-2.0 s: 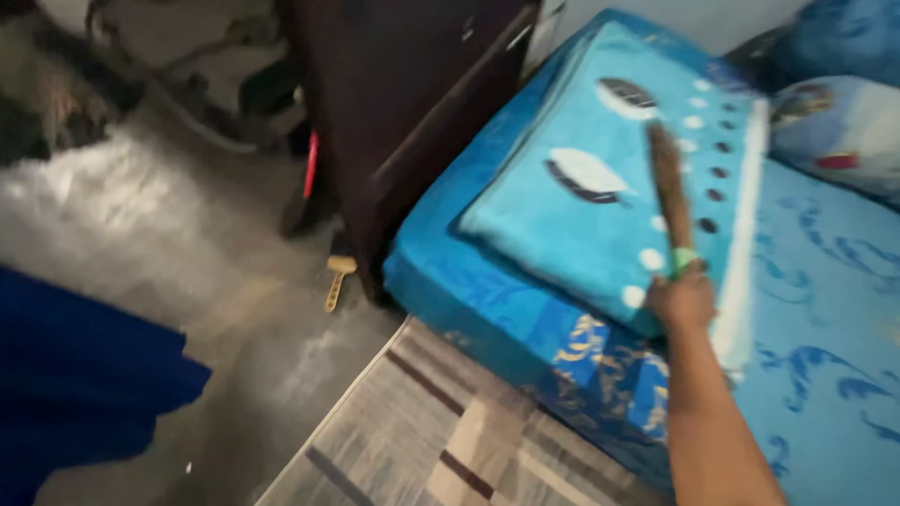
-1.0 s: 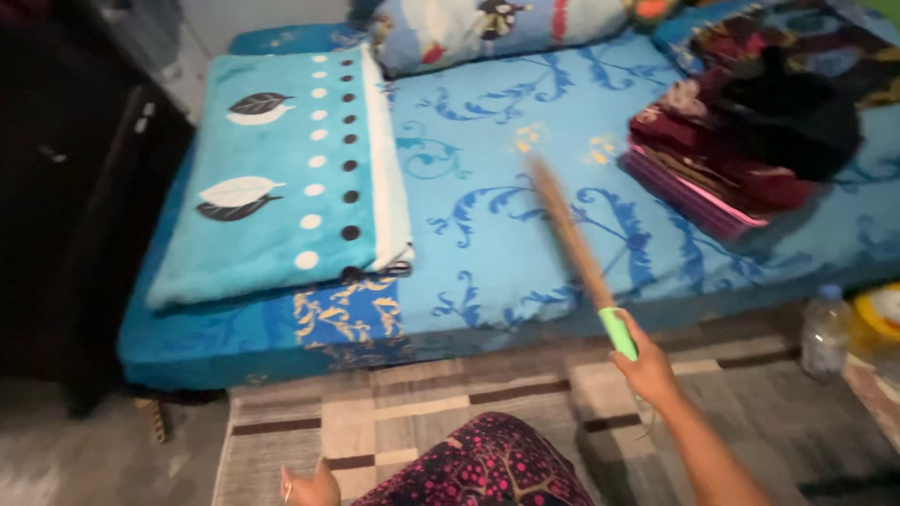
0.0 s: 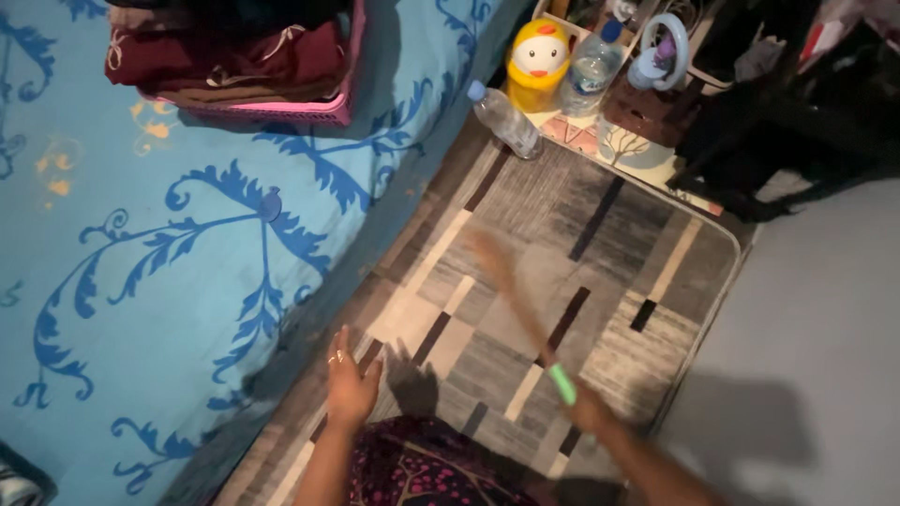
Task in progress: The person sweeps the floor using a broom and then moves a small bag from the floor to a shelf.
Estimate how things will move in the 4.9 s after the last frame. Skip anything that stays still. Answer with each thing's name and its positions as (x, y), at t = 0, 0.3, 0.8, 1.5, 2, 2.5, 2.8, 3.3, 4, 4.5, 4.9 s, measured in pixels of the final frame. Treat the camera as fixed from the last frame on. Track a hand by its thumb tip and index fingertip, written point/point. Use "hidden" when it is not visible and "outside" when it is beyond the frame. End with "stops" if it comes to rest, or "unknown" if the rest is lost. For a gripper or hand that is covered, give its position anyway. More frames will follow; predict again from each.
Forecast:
stick hand broom with green handle: (529, 326) (474, 331) (430, 348) (430, 348) (430, 348) (512, 313) (559, 270) (546, 238) stops
clear plastic bottle with light blue cap: (506, 122) (506, 122) (506, 122) (506, 122) (506, 122) (506, 122) (506, 122) (499, 98) (552, 89) (584, 81) (588, 89)
small dark hair tie: (270, 205) (270, 205) (264, 220) (311, 94) hidden hidden hidden hidden hidden hidden hidden
left hand: (380, 359)/(341, 325) (326, 314)/(301, 284) (313, 306)/(270, 262) (311, 306)/(271, 258) (313, 304)/(276, 257) (327, 299)/(288, 249) (345, 252)/(294, 217) (405, 184)/(406, 133) (416, 172)/(412, 123) stops
right hand: (558, 393)/(566, 366) (466, 329)/(466, 298) (280, 236)/(266, 225) (311, 91)/(312, 84) (425, 240)/(432, 204) (530, 361)/(536, 318) (573, 306)/(577, 270) (492, 109)/(504, 68) (556, 47)/(570, 30) (588, 48)/(609, 33) (579, 116)/(616, 84)

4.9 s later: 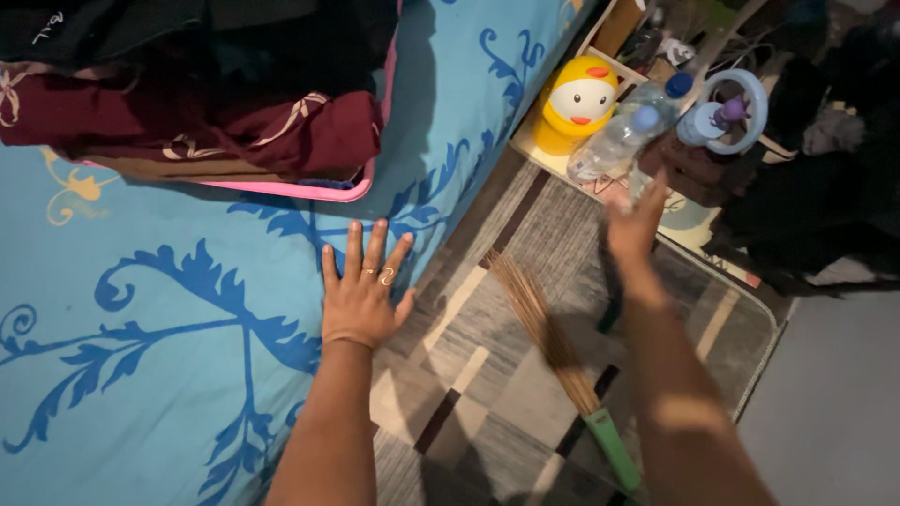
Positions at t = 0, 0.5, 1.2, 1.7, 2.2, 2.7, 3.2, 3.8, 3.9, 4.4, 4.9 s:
stick hand broom with green handle: (565, 365) (554, 379) (619, 301) (624, 288) (621, 273) (671, 362) (562, 421) (554, 472) (696, 404) (752, 468) (640, 459)
left hand: (410, 293)/(408, 235) (413, 313)/(410, 247) (384, 400)/(374, 341) (387, 409)/(376, 357) (385, 407)/(376, 361) (386, 398)/(379, 357) (388, 401)/(380, 362) (387, 409)/(382, 371) (389, 410)/(383, 371) (390, 403)/(387, 362) (455, 443)/(445, 400)
right hand: (610, 203)/(661, 173) (589, 451)/(612, 422) (623, 371)/(641, 332) (625, 335)/(632, 299) (627, 317)/(627, 290) (671, 445)/(660, 407) (585, 485)/(575, 448) outside/(600, 482) (645, 482)/(652, 450) outside/(659, 491) outside

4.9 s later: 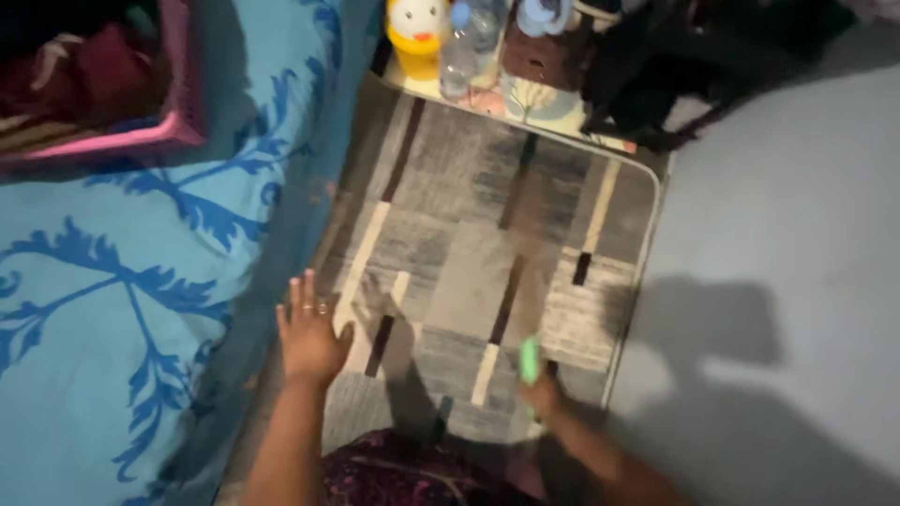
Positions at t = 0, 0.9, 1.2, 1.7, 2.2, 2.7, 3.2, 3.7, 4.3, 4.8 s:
stick hand broom with green handle: (530, 298) (436, 242) (389, 237) (307, 293) (439, 372) (456, 342) (437, 336) (428, 367) outside outside
left hand: (352, 323)/(335, 293) (207, 306)/(181, 252) (189, 286)/(158, 234) (152, 281)/(132, 232) (191, 267)/(166, 218) (224, 272)/(200, 227) (231, 287)/(209, 245) (226, 302)/(205, 257) outside/(83, 490) outside
right hand: (512, 369)/(521, 361) (465, 302)/(466, 280) (394, 309)/(407, 291) (300, 342)/(326, 336) (388, 443)/(419, 435) (485, 412)/(499, 393) (465, 400)/(466, 383) (445, 428)/(445, 408) outside outside

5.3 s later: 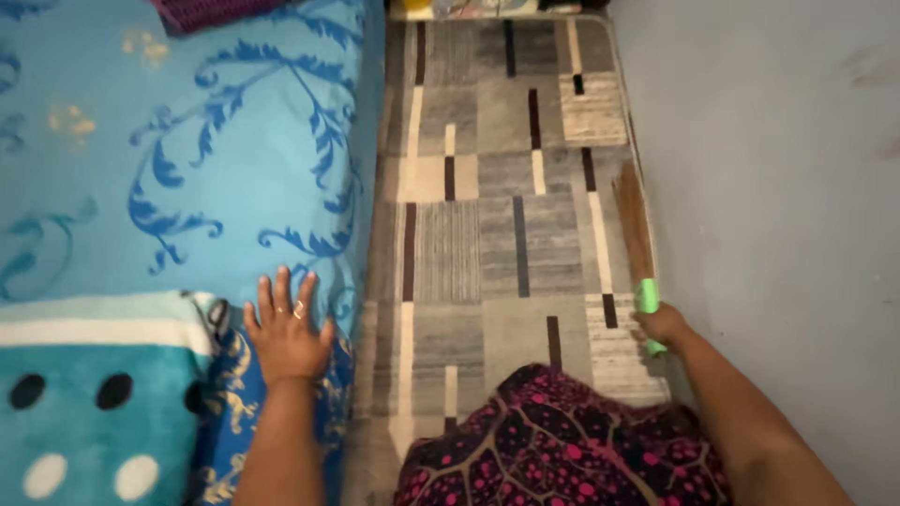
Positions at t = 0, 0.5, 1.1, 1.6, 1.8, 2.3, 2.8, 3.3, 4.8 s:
stick hand broom with green handle: (640, 253) (642, 280) (535, 386) (494, 377) (587, 229) (544, 422) (524, 423) (536, 332) outside
left hand: (328, 318)/(309, 274) (350, 298)/(330, 255) (352, 290)/(333, 246) (355, 295)/(336, 251) (353, 298)/(336, 254) (357, 299)/(339, 255) (358, 299)/(341, 257) (358, 302)/(342, 260) outside
right hand: (621, 313)/(626, 318) (619, 359)/(623, 359) (610, 401)/(606, 396) (580, 387)/(577, 378) (597, 294)/(605, 295) (584, 351)/(580, 355) (589, 381)/(577, 373) (593, 358)/(593, 356) outside

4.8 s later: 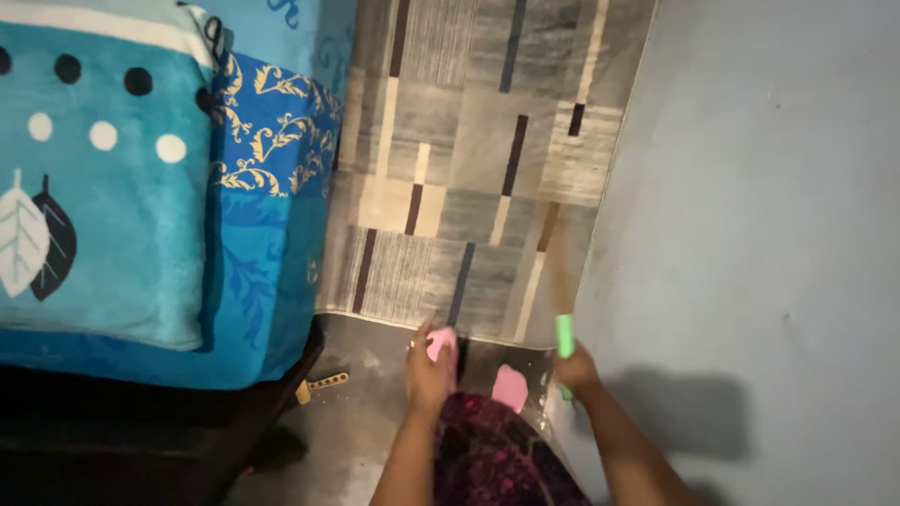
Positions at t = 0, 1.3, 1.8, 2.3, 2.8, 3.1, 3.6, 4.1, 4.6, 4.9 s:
stick hand broom with green handle: (561, 288) (402, 367) (413, 336) (370, 387) outside stops
left hand: (447, 339)/(425, 317) (361, 375)/(348, 360) (367, 387)/(356, 372) (287, 478)/(277, 456) outside outside outside unknown
right hand: (540, 361)/(544, 348) (485, 373)/(483, 367) (475, 368)/(489, 363) (430, 469)/(453, 448) outside/(57, 429) outside unknown

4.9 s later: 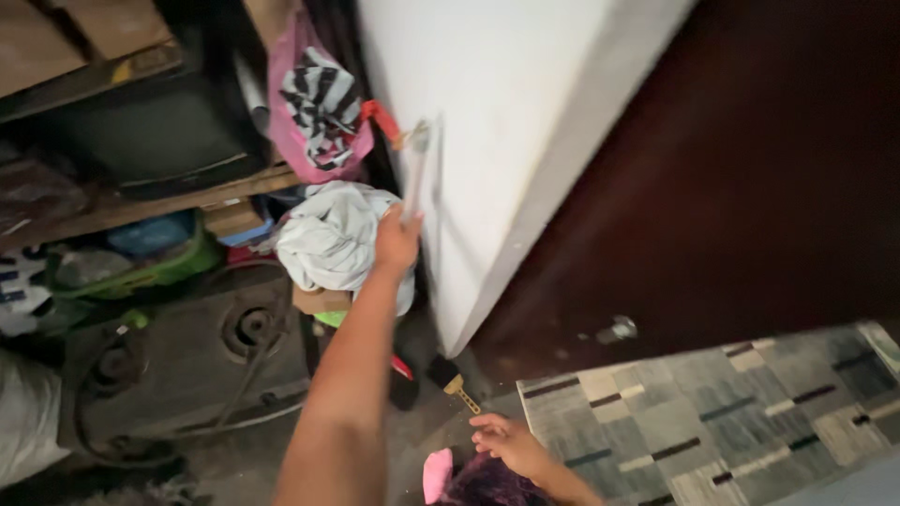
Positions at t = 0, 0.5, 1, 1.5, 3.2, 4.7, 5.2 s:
long broom with red head: (409, 218) (440, 415) outside outside outside outside outside
left hand: (420, 215)/(412, 211) (466, 393)/(456, 407) (731, 496)/(731, 482) outside outside outside outside
right hand: (480, 435)/(473, 422) (516, 446)/(506, 429) (738, 459)/(720, 435) outside outside outside outside

